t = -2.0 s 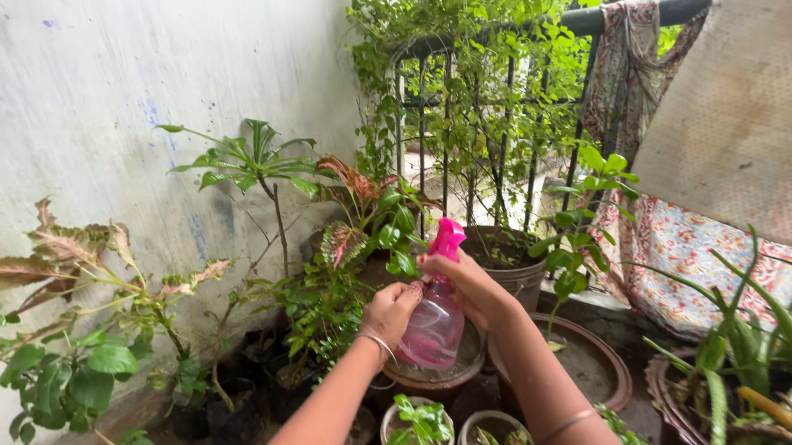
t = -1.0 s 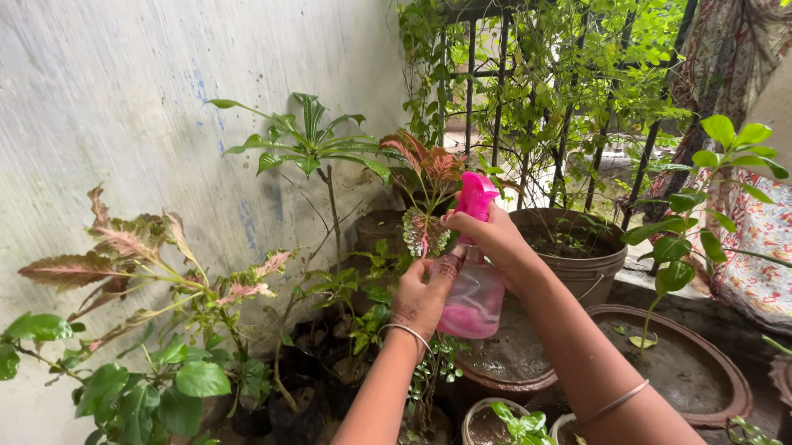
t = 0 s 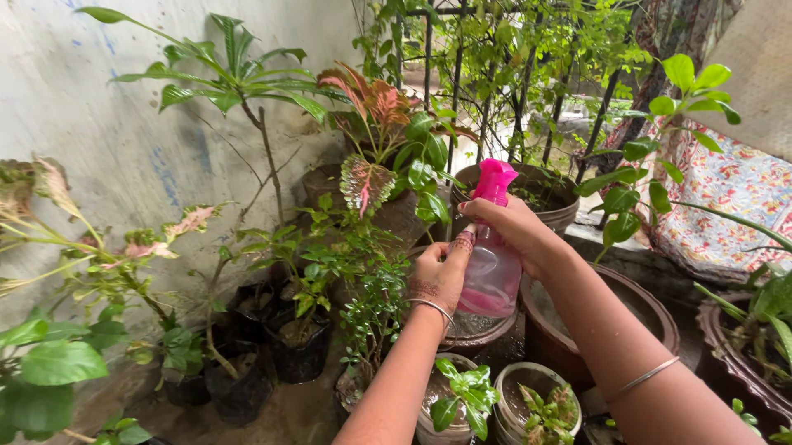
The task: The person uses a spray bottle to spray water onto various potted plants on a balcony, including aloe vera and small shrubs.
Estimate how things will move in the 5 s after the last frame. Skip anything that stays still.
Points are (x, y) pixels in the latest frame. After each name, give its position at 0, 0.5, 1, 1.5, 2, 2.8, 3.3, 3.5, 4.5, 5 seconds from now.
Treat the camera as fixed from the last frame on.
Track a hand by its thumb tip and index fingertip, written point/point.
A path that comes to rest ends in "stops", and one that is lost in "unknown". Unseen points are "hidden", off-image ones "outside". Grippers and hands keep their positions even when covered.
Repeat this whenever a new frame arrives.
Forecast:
pink spray bottle: (491, 248) (513, 261) (514, 263) (501, 258) (469, 246) (346, 255) (323, 259) (327, 260) (319, 262) (280, 254)
left hand: (469, 237)/(462, 260) (492, 250)/(483, 271) (494, 250)/(486, 269) (484, 246)/(474, 264) (448, 235)/(442, 254) (317, 231)/(335, 253) (301, 246)/(305, 265) (307, 247)/(312, 266) (294, 243)/(295, 264) (247, 235)/(253, 258)
right hand: (469, 210)/(472, 210) (490, 221)/(492, 228) (493, 224)/(497, 230) (480, 219)/(487, 216) (440, 206)/(446, 201) (320, 206)/(331, 209) (296, 210)/(302, 222) (296, 215)/(299, 221) (280, 216)/(286, 223) (234, 210)/(235, 205)

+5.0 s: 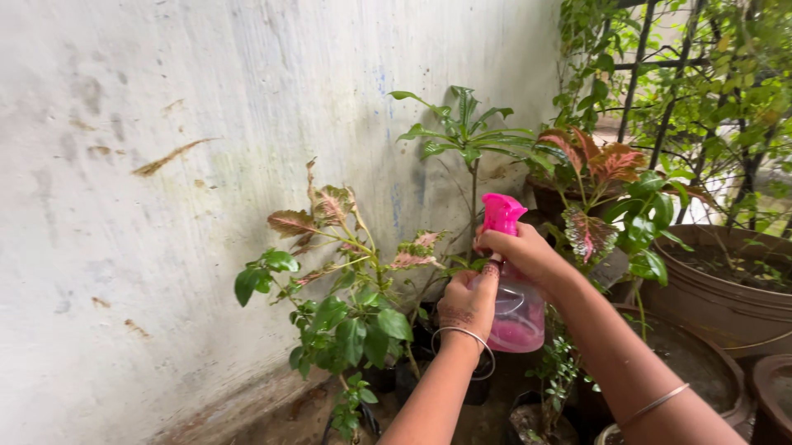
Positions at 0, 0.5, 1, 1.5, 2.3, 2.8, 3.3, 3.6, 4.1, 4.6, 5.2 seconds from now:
pink spray bottle: (511, 283) (477, 275) (414, 245) (342, 212) (314, 243) (329, 241) (335, 240) (345, 239) (383, 230) (405, 227) (427, 236)
left hand: (494, 263)/(484, 282) (458, 253)/(451, 271) (388, 217)/(396, 250) (303, 185)/(320, 217) (271, 229)/(293, 247) (290, 232)/(308, 248) (295, 228)/(315, 248) (308, 228)/(332, 248) (357, 215)/(368, 235) (377, 213)/(382, 230) (404, 220)/(403, 236)
right hand: (483, 242)/(479, 238) (443, 233)/(441, 233) (380, 198)/(382, 197) (315, 162)/(329, 165) (291, 200)/(305, 215) (305, 202)/(312, 210) (309, 201)/(314, 208) (315, 201)/(321, 207) (350, 197)/(350, 195) (372, 193)/(380, 196) (390, 203)/(389, 203)

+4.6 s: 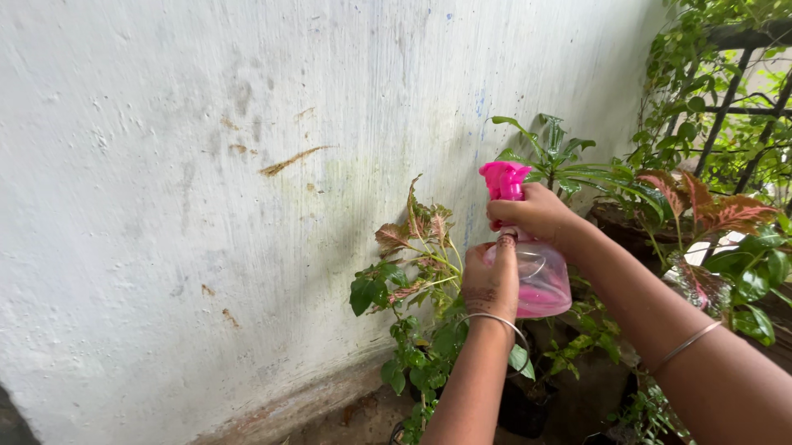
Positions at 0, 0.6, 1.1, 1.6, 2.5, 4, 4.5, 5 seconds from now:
pink spray bottle: (526, 251) (553, 263) (551, 277) (567, 286) (582, 321) (618, 347) (598, 353) (557, 358)
left hand: (508, 235)/(499, 251) (536, 245)/(520, 259) (529, 254)/(521, 266) (535, 260)/(535, 284) (551, 294)/(549, 312) (584, 323)/(575, 333) (566, 329)/(558, 343) (528, 336)/(523, 349)
right hand: (493, 212)/(493, 215) (518, 226)/(509, 225) (513, 238)/(504, 229) (529, 247)/(531, 246) (540, 275)/(538, 273) (585, 310)/(567, 292) (568, 320)/(554, 307) (529, 324)/(524, 316)

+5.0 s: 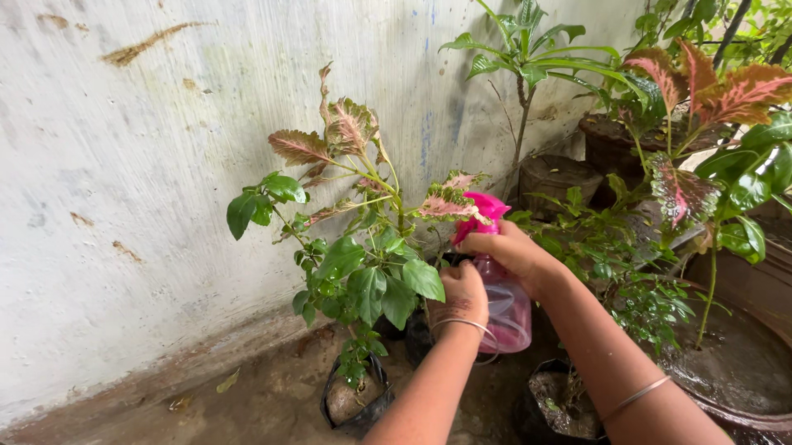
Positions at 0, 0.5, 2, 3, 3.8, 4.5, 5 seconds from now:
pink spray bottle: (496, 284) (466, 286) (573, 259) (619, 244) (719, 271) (745, 279) (765, 283)
left hand: (467, 262)/(465, 277) (438, 266)/(432, 270) (544, 232)/(534, 259) (588, 223)/(564, 253) (690, 245)/(646, 277) (730, 256)/(673, 280) (743, 260)/(684, 284)
right hand: (463, 247)/(461, 239) (436, 249)/(432, 243) (559, 217)/(563, 216) (595, 189)/(599, 184) (697, 203)/(688, 212) (719, 212)/(713, 223) (747, 217)/(736, 228)

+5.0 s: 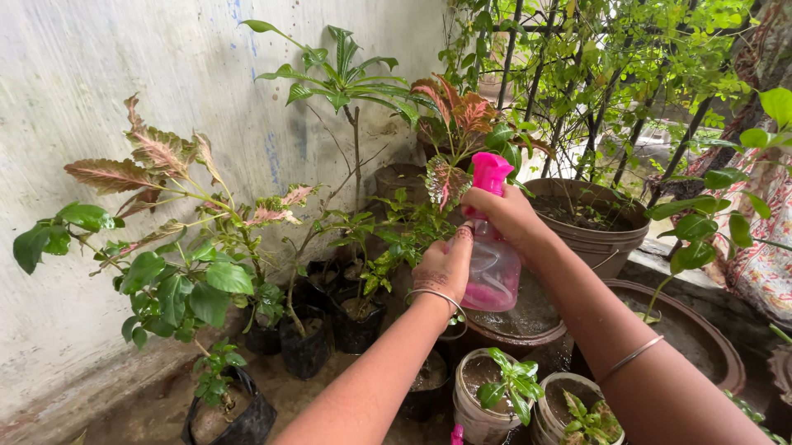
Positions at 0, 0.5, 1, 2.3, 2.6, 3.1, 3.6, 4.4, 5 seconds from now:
pink spray bottle: (489, 242) (480, 248) (472, 248) (484, 257) (484, 255) (473, 255) (460, 244) (322, 216) (177, 285)
left hand: (469, 228)/(455, 254) (460, 232)/(451, 260) (450, 233)/(442, 256) (463, 240)/(454, 263) (461, 240)/(451, 260) (450, 239)/(443, 263) (435, 225)/(439, 257) (300, 198)/(306, 222) (126, 266)/(179, 265)
right hand: (468, 199)/(469, 207) (457, 205)/(458, 207) (445, 204)/(448, 203) (454, 215)/(456, 213) (458, 214)/(459, 218) (443, 210)/(446, 211) (431, 201)/(434, 209) (273, 156)/(279, 144) (109, 235)/(118, 223)

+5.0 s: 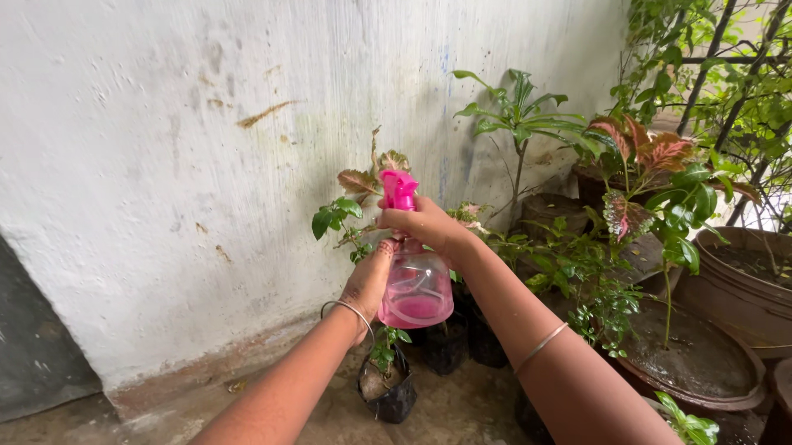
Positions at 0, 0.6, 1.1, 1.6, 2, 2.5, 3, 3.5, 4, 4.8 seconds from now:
pink spray bottle: (411, 262) (419, 273) (464, 277) (502, 276) (509, 254) (545, 244) (593, 259) (614, 263) (632, 269) (659, 274)
left hand: (387, 242)/(406, 249) (403, 242)/(412, 271) (447, 249)/(450, 269) (484, 249)/(483, 264) (493, 231)/(510, 239) (514, 224)/(532, 240) (556, 238)/(570, 241) (578, 244)/(594, 262) (603, 247)/(607, 269) (622, 256)/(631, 281)
right hand: (385, 220)/(383, 212) (396, 233)/(398, 236) (433, 237)/(428, 238) (473, 238)/(463, 237) (489, 209)/(486, 204) (541, 206)/(555, 182) (588, 217)/(600, 214) (599, 221)/(615, 217) (616, 227)/(629, 228) (637, 233)/(649, 225)

